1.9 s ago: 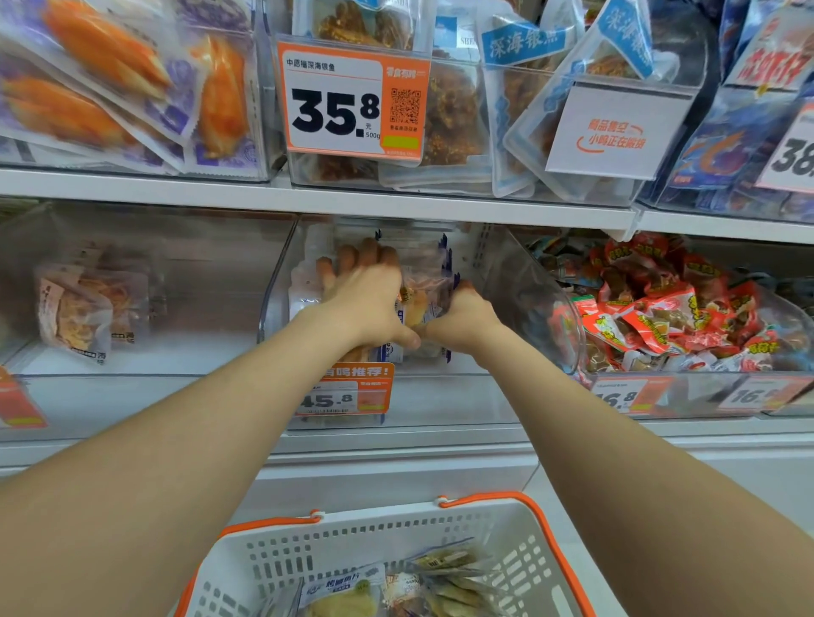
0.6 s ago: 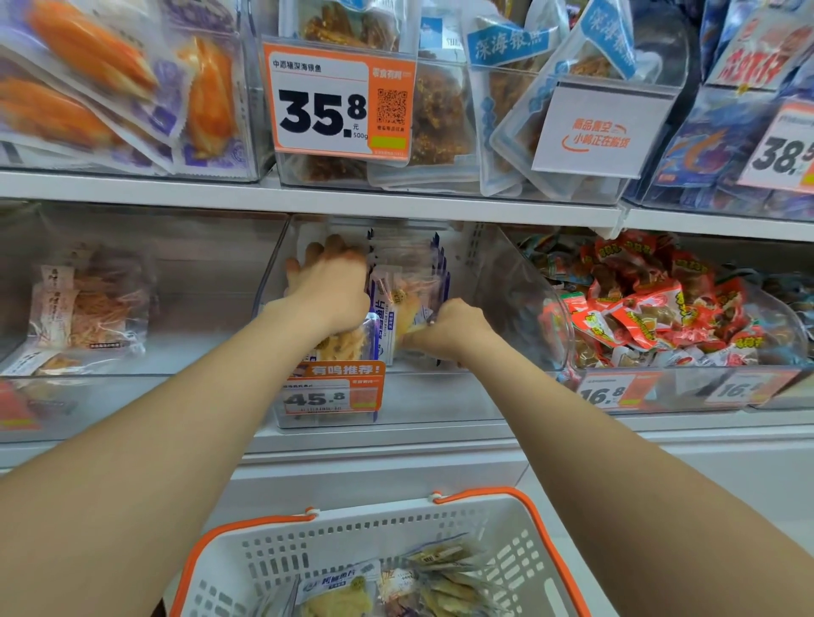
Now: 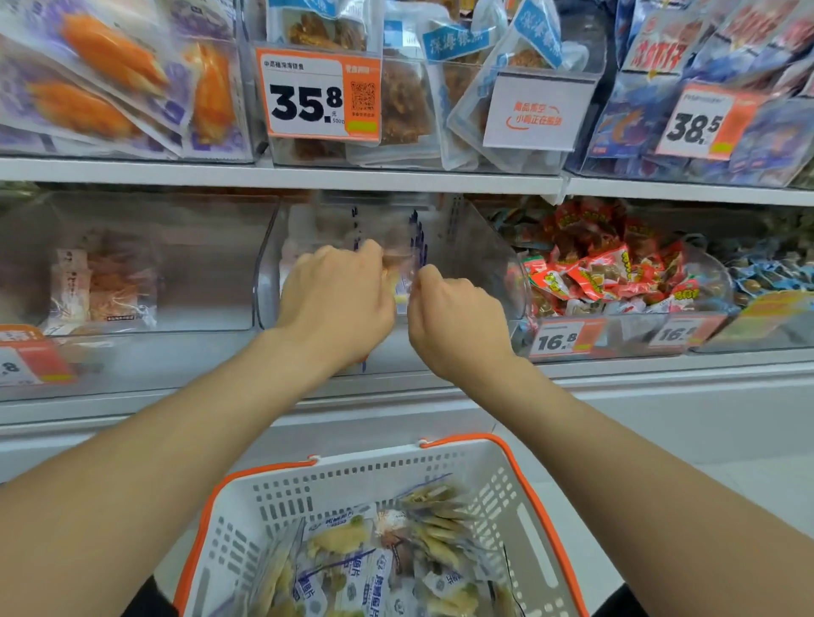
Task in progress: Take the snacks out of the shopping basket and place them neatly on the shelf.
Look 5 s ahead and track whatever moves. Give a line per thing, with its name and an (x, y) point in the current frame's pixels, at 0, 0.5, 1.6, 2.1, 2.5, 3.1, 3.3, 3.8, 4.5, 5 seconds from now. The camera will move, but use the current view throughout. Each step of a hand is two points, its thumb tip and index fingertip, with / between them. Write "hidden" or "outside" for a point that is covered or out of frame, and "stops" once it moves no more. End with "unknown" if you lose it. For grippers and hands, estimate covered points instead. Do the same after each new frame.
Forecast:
white and blue fish snack packet: hidden hidden (426, 513) (403, 319) (414, 280) (392, 296) (389, 298) (395, 314) stops
clear packet of shredded squid: (393, 528) (393, 528) (393, 528) (393, 528) (393, 528) (393, 528) (393, 528) (393, 528) (402, 550) (408, 567)
left hand: (380, 282)/(370, 278) (381, 599)/(378, 604) (416, 443)/(403, 469) (366, 262)/(364, 289) (331, 296)/(328, 299) (343, 298)/(347, 306) (348, 279)/(358, 289) (395, 372)/(392, 378) (388, 566)/(371, 559) (412, 587)/(385, 536)
right hand: (417, 293)/(428, 296) (445, 531)/(444, 532) (471, 489)/(474, 477) (427, 318)/(431, 340) (441, 273)/(439, 271) (417, 302)/(437, 302) (409, 300)/(416, 317) (445, 350)/(434, 342) (462, 490)/(450, 488) (445, 482)/(445, 487)

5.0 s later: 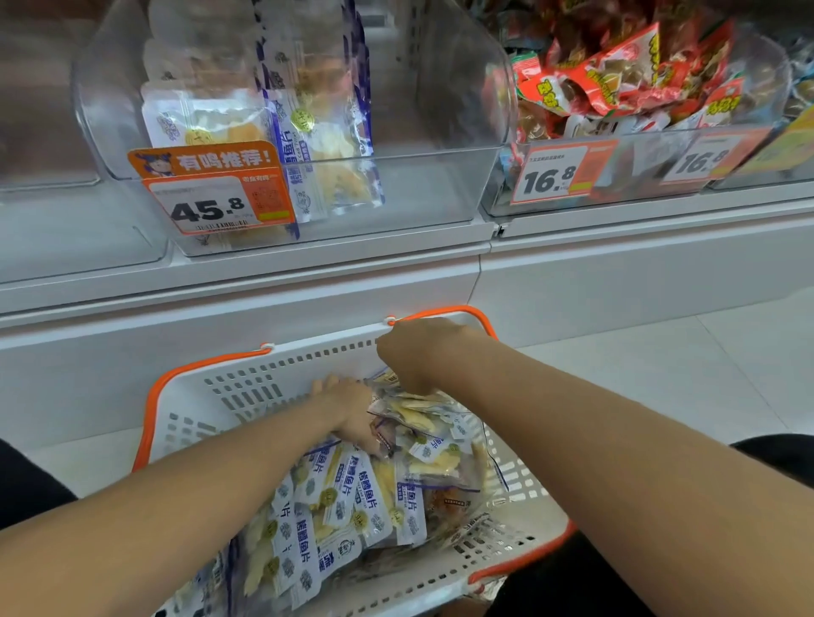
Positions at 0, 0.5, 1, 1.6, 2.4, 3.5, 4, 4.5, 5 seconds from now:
clear packet of shredded squid: (384, 433) (379, 429) (361, 414) (182, 311) outside outside outside outside outside
left hand: (387, 450)/(359, 408) (356, 420)/(355, 404) (332, 389)/(346, 389) (86, 238)/(94, 273) outside outside outside outside outside
right hand: (411, 354)/(409, 360) (417, 364)/(406, 365) (432, 357)/(429, 363) (162, 290)/(157, 297) outside outside outside outside outside

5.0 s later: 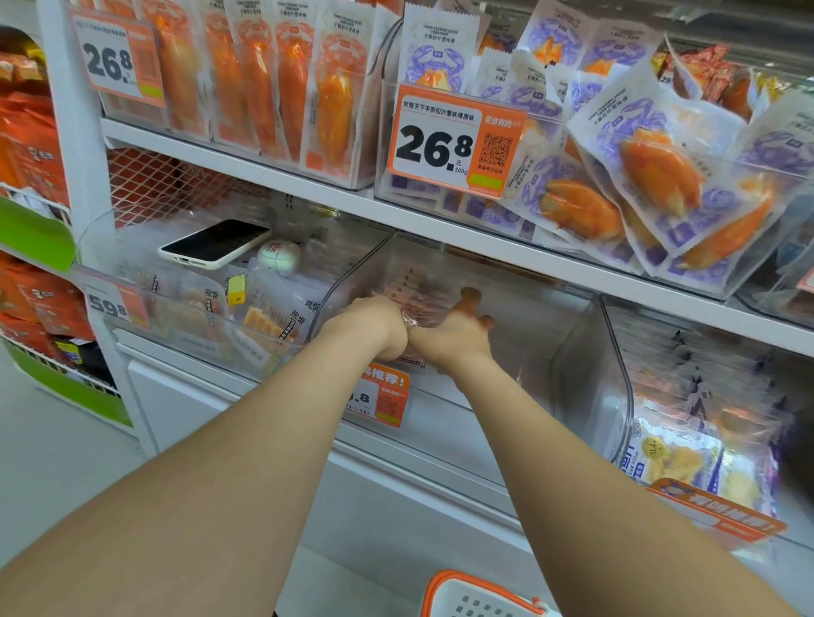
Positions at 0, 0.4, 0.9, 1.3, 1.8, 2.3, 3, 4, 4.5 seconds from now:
white and blue fish snack packet: hidden hidden hidden outside outside outside (748, 603) (694, 471) (713, 460)
row of white and blue fish snack packets: (674, 448) (674, 448) (674, 448) (674, 448) (674, 448) (674, 448) (674, 448) (652, 437) (649, 425)
left hand: (374, 343)/(368, 323) (377, 342)/(372, 325) (454, 323)/(438, 308) (600, 480)/(585, 468) outside outside (801, 519)/(791, 541) (655, 451)/(670, 390) (655, 455)/(675, 380)
right hand: (398, 325)/(463, 293) (392, 339)/(452, 325) (484, 343)/(477, 326) (635, 517)/(620, 519) outside outside outside (731, 513)/outside (735, 492)/(796, 467)

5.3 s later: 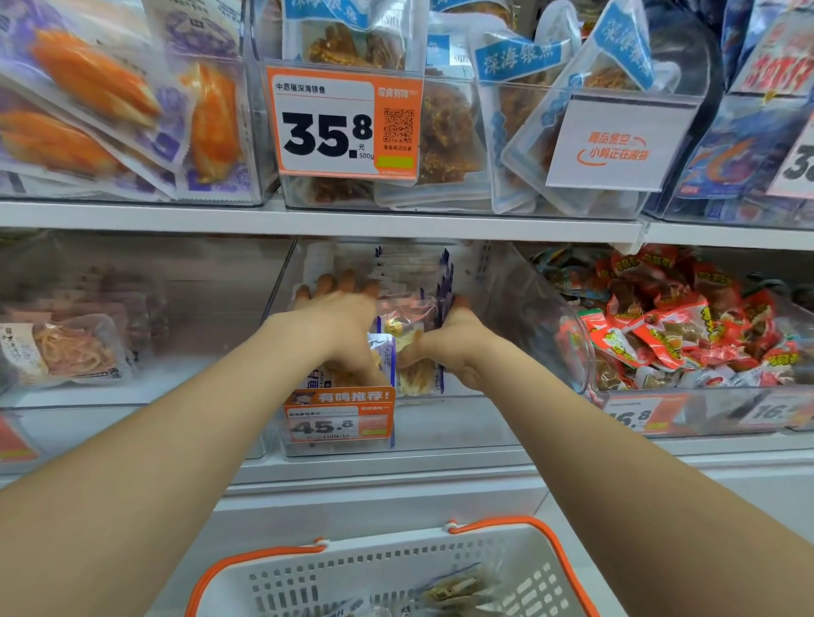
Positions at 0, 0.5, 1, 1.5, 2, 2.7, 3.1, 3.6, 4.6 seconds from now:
white and blue fish snack packet: (417, 352) (426, 373) (424, 356) (441, 347) (431, 348) (428, 352) (428, 349) (433, 351) (422, 349)
left hand: (385, 400)/(373, 302) (359, 388)/(341, 327) (346, 392)/(339, 304) (397, 333)/(369, 320) (389, 331)/(385, 325) (408, 332)/(375, 302) (406, 329)/(370, 273) (414, 339)/(382, 277) (366, 310)/(375, 310)
right hand: (391, 370)/(418, 319) (413, 353)/(405, 280) (401, 364)/(433, 302) (427, 356)/(455, 290) (404, 353)/(436, 292) (396, 352)/(434, 307) (403, 348)/(426, 300) (410, 349)/(447, 321) (391, 358)/(448, 275)

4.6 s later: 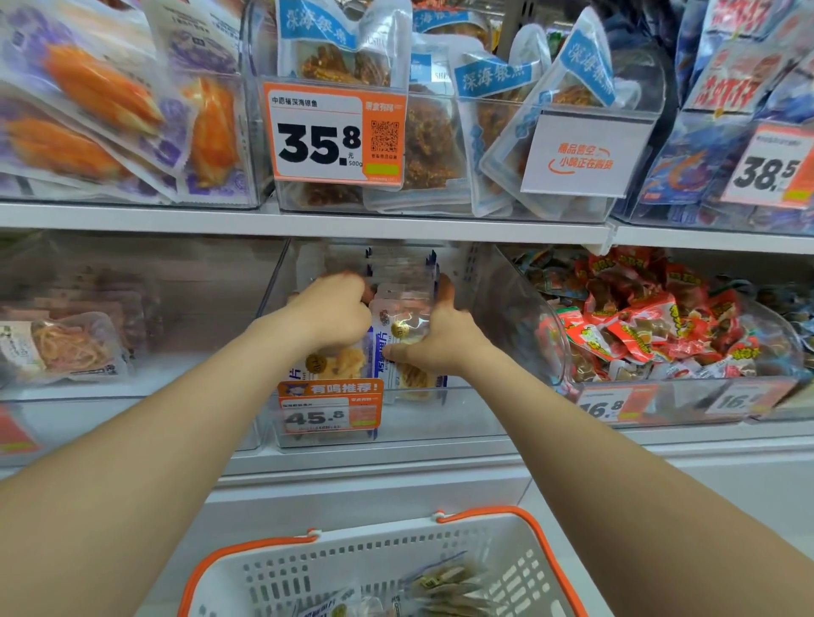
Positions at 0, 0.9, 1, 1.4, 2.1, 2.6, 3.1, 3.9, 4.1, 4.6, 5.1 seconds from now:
white and blue fish snack packet: (410, 346) (411, 369) (411, 369) (411, 369) (411, 369) (411, 369) (411, 369) hidden hidden hidden hidden
white and blue fish snack packet: hidden hidden hidden hidden outside (434, 531) (462, 308) (414, 363) (414, 364) (420, 370) (420, 370)
left hand: (355, 308)/(364, 308) (396, 531)/(380, 537) (388, 615)/outside outside outside (415, 508)/(417, 522) (367, 421)/(361, 377) (357, 474)/(371, 466) (367, 511)/(377, 509) outside outside
right hand: (380, 354)/(434, 275) (430, 519)/(433, 516) (449, 595)/(447, 589) outside outside (464, 512)/(480, 498) (491, 338)/(491, 336) (448, 365)/(470, 357) (461, 354)/(481, 327) (408, 581)/(405, 569) outside

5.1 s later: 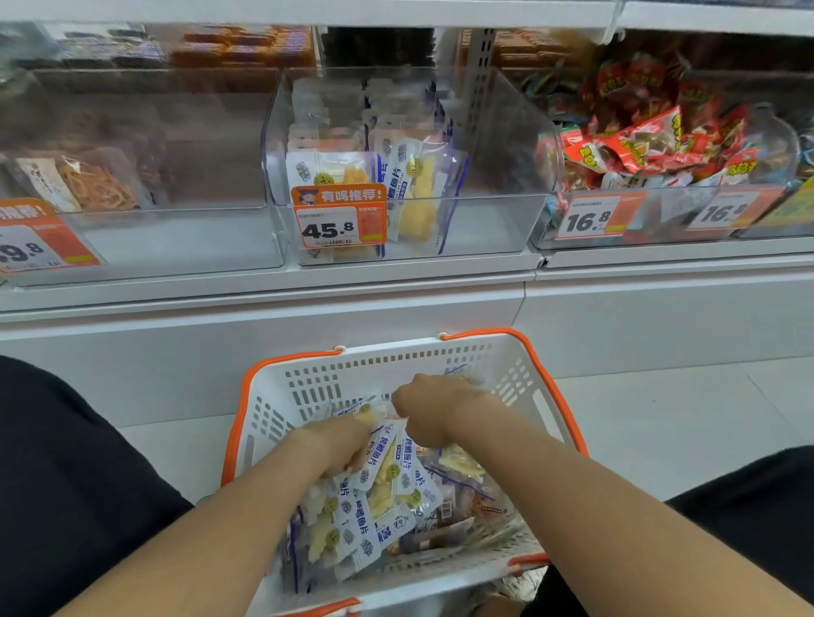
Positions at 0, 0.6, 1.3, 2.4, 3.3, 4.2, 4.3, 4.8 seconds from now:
white and blue fish snack packet: (379, 458) (397, 348) (416, 178) (413, 189) (414, 198) (414, 198) (414, 198) hidden
white and blue fish snack packet: hidden hidden hidden hidden hidden (375, 371) (389, 334) (426, 184)
left hand: (333, 457)/(349, 467) (381, 286)/(389, 284) (379, 227)/(372, 187) (378, 219)/(365, 157) (302, 459)/(314, 469) (382, 381)/(370, 354) (389, 379)/(387, 354) (338, 270)/(353, 258)
right hand: (419, 415)/(409, 407) (419, 344)/(414, 334) (452, 161)/(439, 144) (452, 187)/(467, 176) (393, 393)/(396, 399) (370, 333)/(373, 373) (380, 336)/(371, 361) (441, 185)/(441, 169)

